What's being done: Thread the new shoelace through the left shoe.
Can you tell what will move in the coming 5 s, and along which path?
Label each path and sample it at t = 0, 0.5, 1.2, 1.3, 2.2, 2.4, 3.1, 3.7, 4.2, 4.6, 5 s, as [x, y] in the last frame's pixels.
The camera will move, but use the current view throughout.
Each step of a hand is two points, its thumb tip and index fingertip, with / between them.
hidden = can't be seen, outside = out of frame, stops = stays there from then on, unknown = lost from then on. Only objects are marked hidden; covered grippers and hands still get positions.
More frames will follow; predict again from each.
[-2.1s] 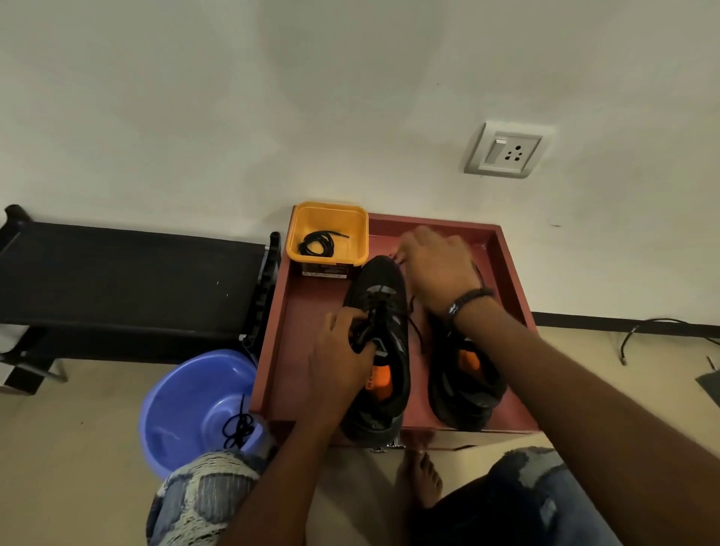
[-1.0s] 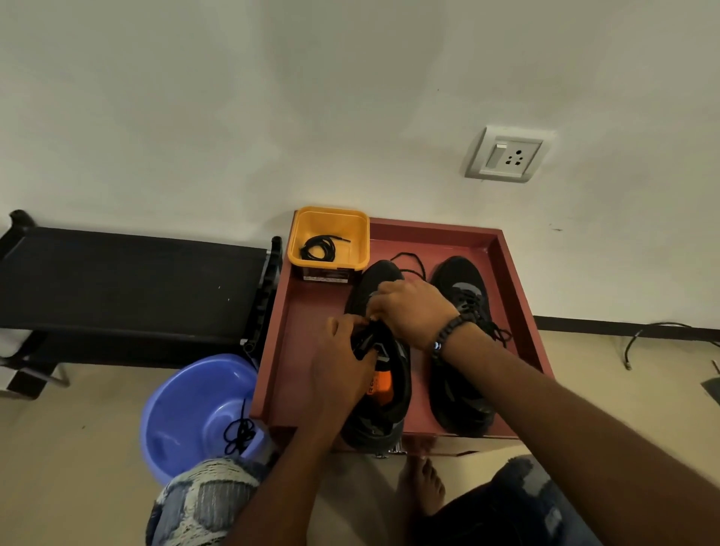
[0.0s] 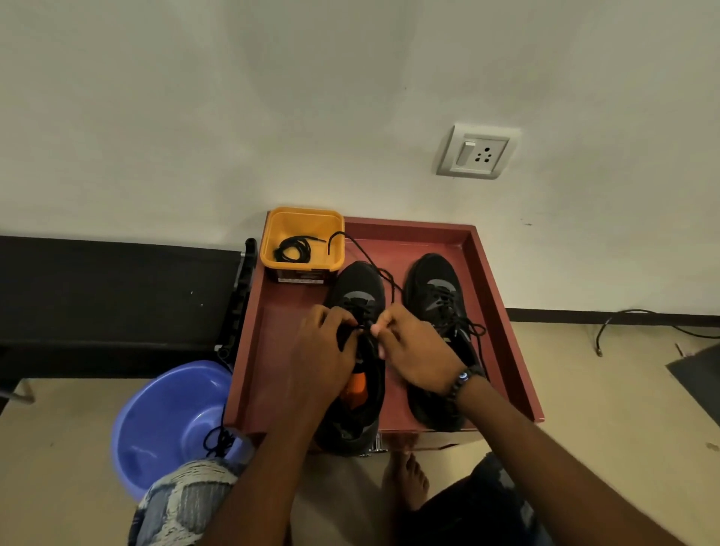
black sneaker with orange insole: [360, 358] [363, 356] [362, 362] [360, 362] [357, 363] [355, 363] [360, 365] [358, 364] [359, 369] [359, 368] [345, 367]
black shoelace: [369, 317] [376, 314] [371, 320] [362, 319] [358, 319] [360, 319] [368, 323] [362, 318] [363, 329] [358, 323] [335, 326]
left hand: [355, 332]/[351, 321] [363, 335]/[368, 306] [370, 312]/[372, 322] [362, 302]/[365, 315] [324, 274]/[336, 284] [354, 285]/[350, 322] [365, 321]/[365, 319] [342, 307]/[351, 304] [363, 317]/[364, 320] [351, 298]/[360, 304] [291, 276]/[301, 272]
right hand: [375, 325]/[377, 330] [374, 342]/[371, 346] [366, 347]/[378, 331] [365, 347]/[377, 330] [363, 349]/[382, 318] [360, 350]/[379, 315] [361, 351]/[377, 313] [359, 352]/[376, 313] [371, 374]/[376, 324] [382, 331]/[380, 308] [348, 328]/[347, 326]

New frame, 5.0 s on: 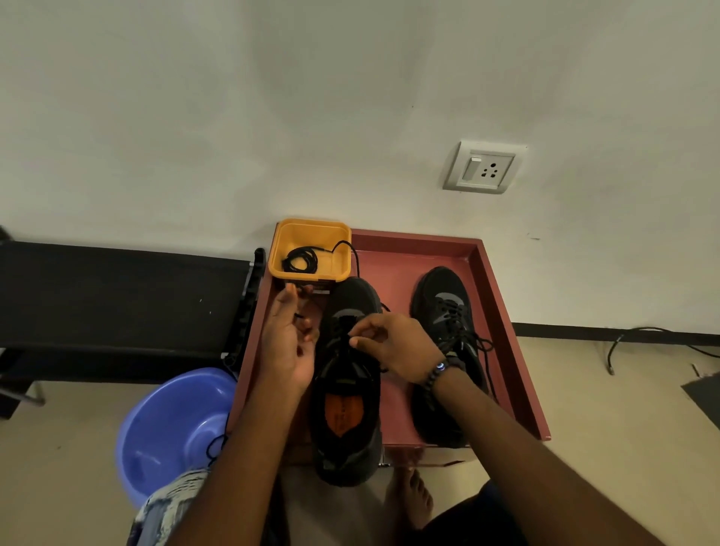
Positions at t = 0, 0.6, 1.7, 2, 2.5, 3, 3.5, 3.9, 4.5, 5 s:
black shoelace: [339, 338] [354, 299] [324, 336] [342, 336] [357, 329] [349, 335] [342, 334] [345, 327] [341, 312] [342, 326]
left hand: [297, 287]/[307, 283] [362, 318]/[371, 323] [295, 321]/[277, 324] [357, 353]/[341, 336] [345, 342]/[338, 329] [337, 340]/[339, 329] [346, 342]/[335, 334] [350, 351]/[334, 333] [345, 343]/[334, 326] [357, 345]/[339, 334]
right hand: [351, 340]/[351, 337] [359, 240]/[356, 242] [352, 336]/[348, 325] [351, 328]/[353, 327] [370, 304]/[366, 300] [353, 354]/[356, 329] [345, 330]/[343, 324] [351, 321]/[359, 321] [348, 285]/[345, 289] [346, 326]/[337, 321]

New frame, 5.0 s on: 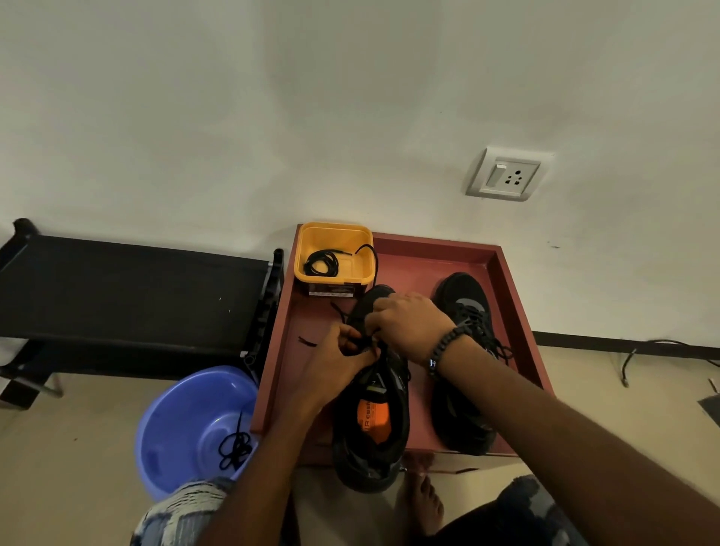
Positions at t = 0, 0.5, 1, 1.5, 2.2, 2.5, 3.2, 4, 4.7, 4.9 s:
black shoelace: [364, 329] [356, 324] [358, 313] [380, 301] [372, 333] [376, 336] [393, 322] [405, 316] [402, 314] [411, 310]
left hand: [379, 348]/[361, 336] [345, 340]/[345, 338] [350, 307]/[359, 317] [391, 333]/[397, 334] [359, 317]/[355, 347] [390, 359]/[376, 326] [377, 343]/[375, 315] [376, 344]/[371, 322] stops
right hand: [369, 329]/[359, 324] [369, 333]/[357, 329] [371, 297]/[377, 285] [399, 238]/[374, 266] [396, 336]/[393, 331] [386, 339]/[385, 339] [393, 280]/[403, 308] [429, 287]/[421, 291] [414, 297]/[413, 285] [432, 268]/[444, 255]

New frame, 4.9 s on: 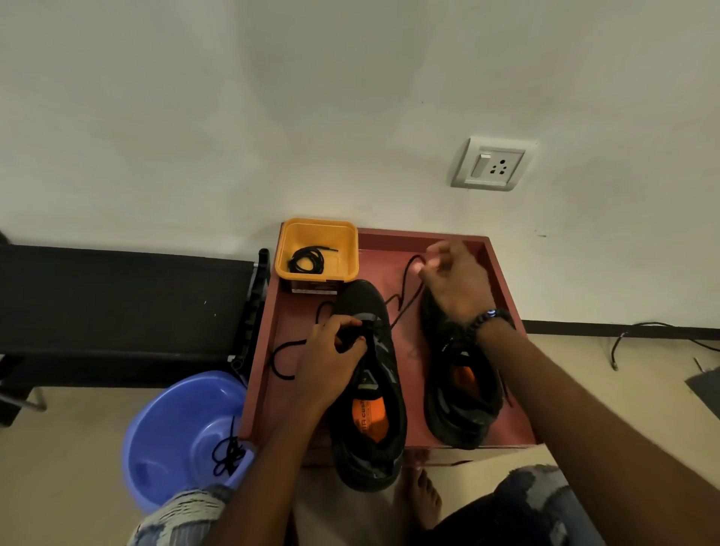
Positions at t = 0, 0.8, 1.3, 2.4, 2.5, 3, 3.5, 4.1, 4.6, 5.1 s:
black shoelace: [399, 306] [391, 319] [357, 323] [401, 302] [402, 309] [380, 329] [404, 322] [404, 321] [404, 320] [361, 321]
left hand: [362, 338]/[361, 321] [347, 330]/[348, 320] [372, 350]/[351, 320] [371, 348]/[353, 318] [372, 348]/[353, 317] [371, 347]/[367, 325] [371, 344]/[364, 319] [369, 343]/[361, 318] [368, 343]/[360, 319] [370, 341]/[349, 310]
right hand: [419, 262]/[431, 249] [397, 308]/[399, 300] [364, 317]/[366, 323] [437, 247]/[451, 243] [415, 300]/[421, 277] [386, 328]/[386, 328] [417, 300]/[415, 289] [415, 299]/[414, 282] [420, 305]/[423, 292] [359, 317]/[370, 327]

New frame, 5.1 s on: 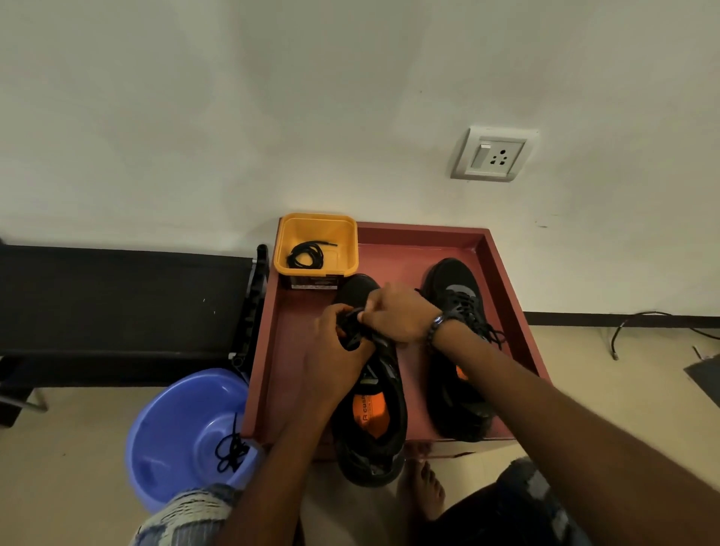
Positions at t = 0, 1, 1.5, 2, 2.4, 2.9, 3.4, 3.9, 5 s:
black shoelace: [362, 316] [419, 277] [365, 321] [398, 279] [355, 298] [408, 340] [386, 321] [362, 317] [394, 320]
left hand: [371, 336]/[350, 305] [370, 338]/[353, 312] [370, 334]/[349, 317] [363, 320]/[359, 316] [345, 300]/[349, 293] [357, 322]/[352, 308] [347, 318]/[351, 314] [345, 307]/[351, 305] [298, 301]/[315, 303]
right hand: [361, 312]/[371, 322] [446, 154]/[431, 155] [361, 320]/[351, 311] [411, 190]/[412, 191] [358, 324]/[339, 276] [426, 292]/[430, 294] [388, 319]/[381, 314] [360, 324]/[357, 310] [376, 269]/[376, 257]

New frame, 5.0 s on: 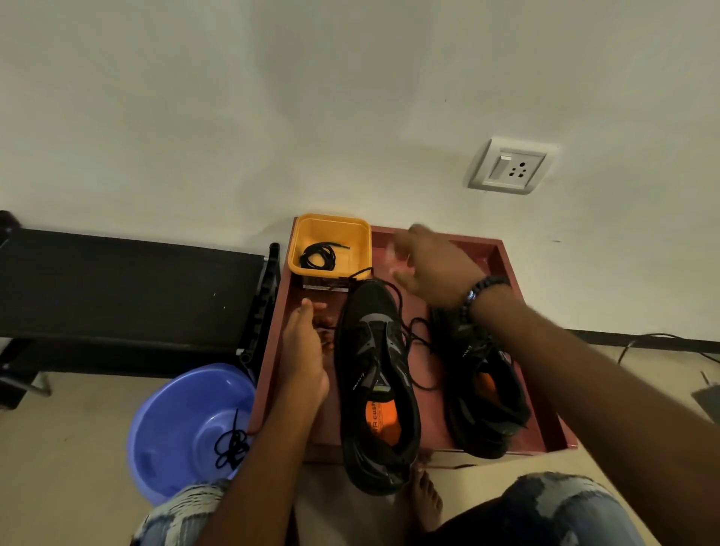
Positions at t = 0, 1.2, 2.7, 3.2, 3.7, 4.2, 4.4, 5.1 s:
black sneaker with orange insole: [375, 382] [384, 390] [389, 384] [386, 385] [388, 387] [394, 385] stops
black shoelace: [407, 326] [412, 336] [412, 332] [364, 324] [349, 297] [356, 326] [365, 314] [361, 321]
left hand: [311, 302]/[328, 305] [382, 349]/[371, 321] [390, 322]/[385, 323] [392, 333]/[382, 309] [387, 318]/[384, 316] [395, 333]/[384, 307] [391, 328]/[389, 314] [385, 317]/[387, 317]
right hand: [392, 275]/[392, 263] [373, 307]/[373, 302] [375, 281]/[371, 295] [382, 313]/[388, 318] [373, 289]/[371, 298] [381, 311]/[395, 317] [362, 295]/[378, 303] [400, 333]/[398, 324]

